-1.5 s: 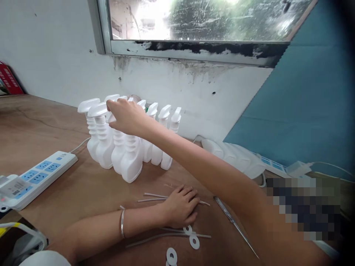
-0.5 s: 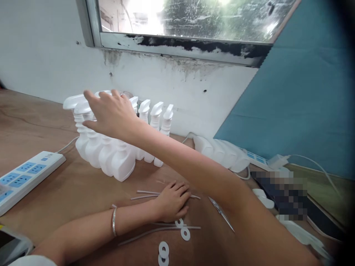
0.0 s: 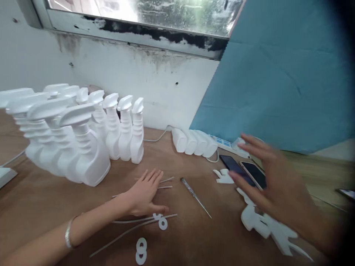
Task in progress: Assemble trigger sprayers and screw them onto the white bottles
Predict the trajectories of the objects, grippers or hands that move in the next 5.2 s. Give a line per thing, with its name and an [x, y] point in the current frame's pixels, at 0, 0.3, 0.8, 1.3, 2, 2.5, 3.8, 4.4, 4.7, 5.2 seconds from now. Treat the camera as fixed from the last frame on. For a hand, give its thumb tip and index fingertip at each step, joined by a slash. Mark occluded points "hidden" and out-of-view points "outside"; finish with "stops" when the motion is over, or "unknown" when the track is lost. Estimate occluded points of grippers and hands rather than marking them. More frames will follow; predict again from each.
white trigger sprayer head: [254, 220] [254, 220] [254, 220] [193, 199] [184, 177] [185, 180] [180, 184] [179, 185] [181, 186] [184, 188]
white ring gasket: [158, 216] [158, 216] [153, 203] [162, 197] [159, 167] [157, 167] [169, 188] [168, 187] [169, 190] [169, 193]
left hand: [169, 211]/[165, 174] [144, 236]/[149, 190] [155, 193]/[159, 172] [162, 201]/[167, 194] [160, 164]/[161, 166] [158, 164]/[156, 169] [170, 191]/[172, 189] [171, 191]/[174, 189] [172, 194]/[172, 195] [171, 196]/[172, 192]
right hand: [238, 172]/[241, 143] [269, 251]/[279, 223] [238, 212]/[234, 200] [183, 208]/[186, 194] [176, 182]/[178, 173] [176, 185]/[177, 178] [173, 192]/[174, 191] [172, 193]/[170, 190] [174, 194]/[175, 195] [184, 194]/[176, 186]

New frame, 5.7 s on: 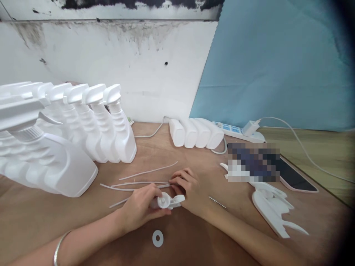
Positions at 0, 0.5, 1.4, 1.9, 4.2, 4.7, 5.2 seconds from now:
white trigger sprayer head: [168, 201] [170, 199] [167, 199] [167, 200] [93, 199] [97, 201] [95, 198]
translucent dip tube: [141, 183] [200, 151] [201, 155] [200, 167] [149, 166] [150, 173] [153, 165]
white plastic bottle: [177, 133] [177, 133] [177, 133] [177, 133] [259, 165] [239, 172] [227, 178]
left hand: [169, 212]/[161, 202] [168, 209]/[162, 206] [169, 209]/[164, 203] [168, 207]/[165, 203] [103, 182]/[102, 185] [110, 184]/[108, 187] [105, 181]/[104, 184]
right hand: [175, 184]/[171, 184] [184, 170]/[180, 165] [169, 191]/[171, 192] [166, 196]/[168, 202] [297, 170]/[292, 170] [281, 173]/[282, 175] unknown

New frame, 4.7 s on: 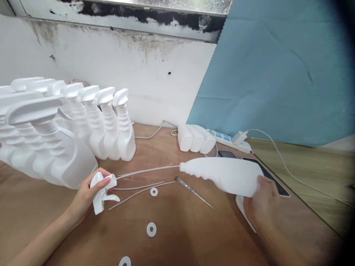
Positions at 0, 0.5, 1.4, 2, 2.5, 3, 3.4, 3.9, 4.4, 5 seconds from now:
white trigger sprayer head: [103, 191] [102, 188] [136, 195] [129, 197] [129, 202] [131, 203] [128, 191] [129, 196] [129, 193] [126, 197]
translucent dip tube: [149, 171] [153, 164] hidden hidden hidden hidden hidden hidden hidden hidden
white plastic bottle: [226, 175] [216, 179] [196, 188] [188, 186] [190, 186] [192, 187] [193, 188] [196, 187] [194, 183] [197, 194]
left hand: [115, 176]/[111, 179] [112, 173]/[109, 176] [147, 190]/[143, 187] [140, 188]/[138, 191] [142, 189]/[137, 198] [144, 195]/[139, 201] [140, 190]/[137, 191] [143, 199]/[141, 191] [141, 197]/[140, 188] [140, 192]/[138, 195]

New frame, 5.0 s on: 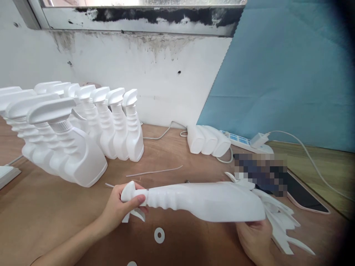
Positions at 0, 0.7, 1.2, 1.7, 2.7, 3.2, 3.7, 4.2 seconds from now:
white plastic bottle: [210, 202] [207, 189] [200, 188] [206, 197] [201, 193] [208, 198] stops
left hand: [147, 195]/[145, 198] [150, 200]/[148, 189] [147, 191]/[145, 187] [151, 201]/[149, 192] [148, 189]/[146, 191] [148, 192]/[146, 192] [150, 196]/[148, 194] [150, 204]/[148, 196]
right hand: [229, 208]/[236, 198] [231, 204]/[236, 195] [226, 206]/[233, 203] [246, 215]/[248, 211] [224, 210]/[230, 190] [226, 206]/[230, 197] [227, 211]/[243, 193] [219, 212]/[250, 189]

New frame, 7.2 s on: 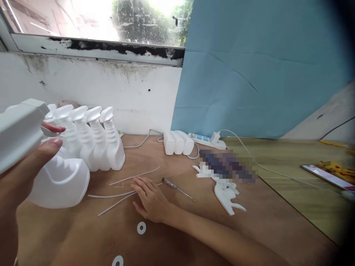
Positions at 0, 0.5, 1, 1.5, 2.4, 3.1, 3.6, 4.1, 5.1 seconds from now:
white trigger sprayer head: hidden hidden [69, 128] [81, 130] [81, 133] [75, 128] [70, 130] [62, 135] [62, 135]
white plastic bottle: hidden hidden [69, 174] [83, 174] [78, 173] [73, 171] [76, 172] [82, 173] [82, 173]
white ring gasket: [118, 262] [118, 262] [118, 262] [118, 262] [118, 262] [118, 262] [118, 262] [118, 262] [135, 218]
translucent dip tube: [121, 195] [121, 195] [121, 195] [121, 211] [130, 206] stops
right hand: [136, 203]/[132, 187] [126, 203]/[123, 189] [130, 196]/[126, 185] [132, 202]/[132, 205] [74, 203]/[94, 162] [70, 202]/[94, 157] [70, 202]/[98, 157] [125, 186]/[126, 170] [188, 166]/[189, 169]

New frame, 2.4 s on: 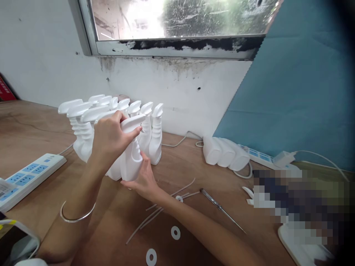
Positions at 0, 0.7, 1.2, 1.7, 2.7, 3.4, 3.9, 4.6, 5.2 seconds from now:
white trigger sprayer head: [258, 198] [258, 198] [258, 198] [258, 198] hidden [192, 201] [189, 205] [188, 210] [187, 208]
white ring gasket: [151, 257] [151, 257] [151, 257] [151, 257] [171, 219] [182, 191] [184, 202] stops
left hand: [140, 128]/[127, 128] [135, 124]/[122, 122] unknown
right hand: [123, 184]/[141, 152] [120, 181]/[140, 148] [121, 182]/[143, 149] [167, 184]/[170, 169] [243, 186]/[242, 189] [198, 211]/[196, 210] [196, 219]/[198, 217] [197, 216]/[195, 212] [192, 216]/[185, 208]

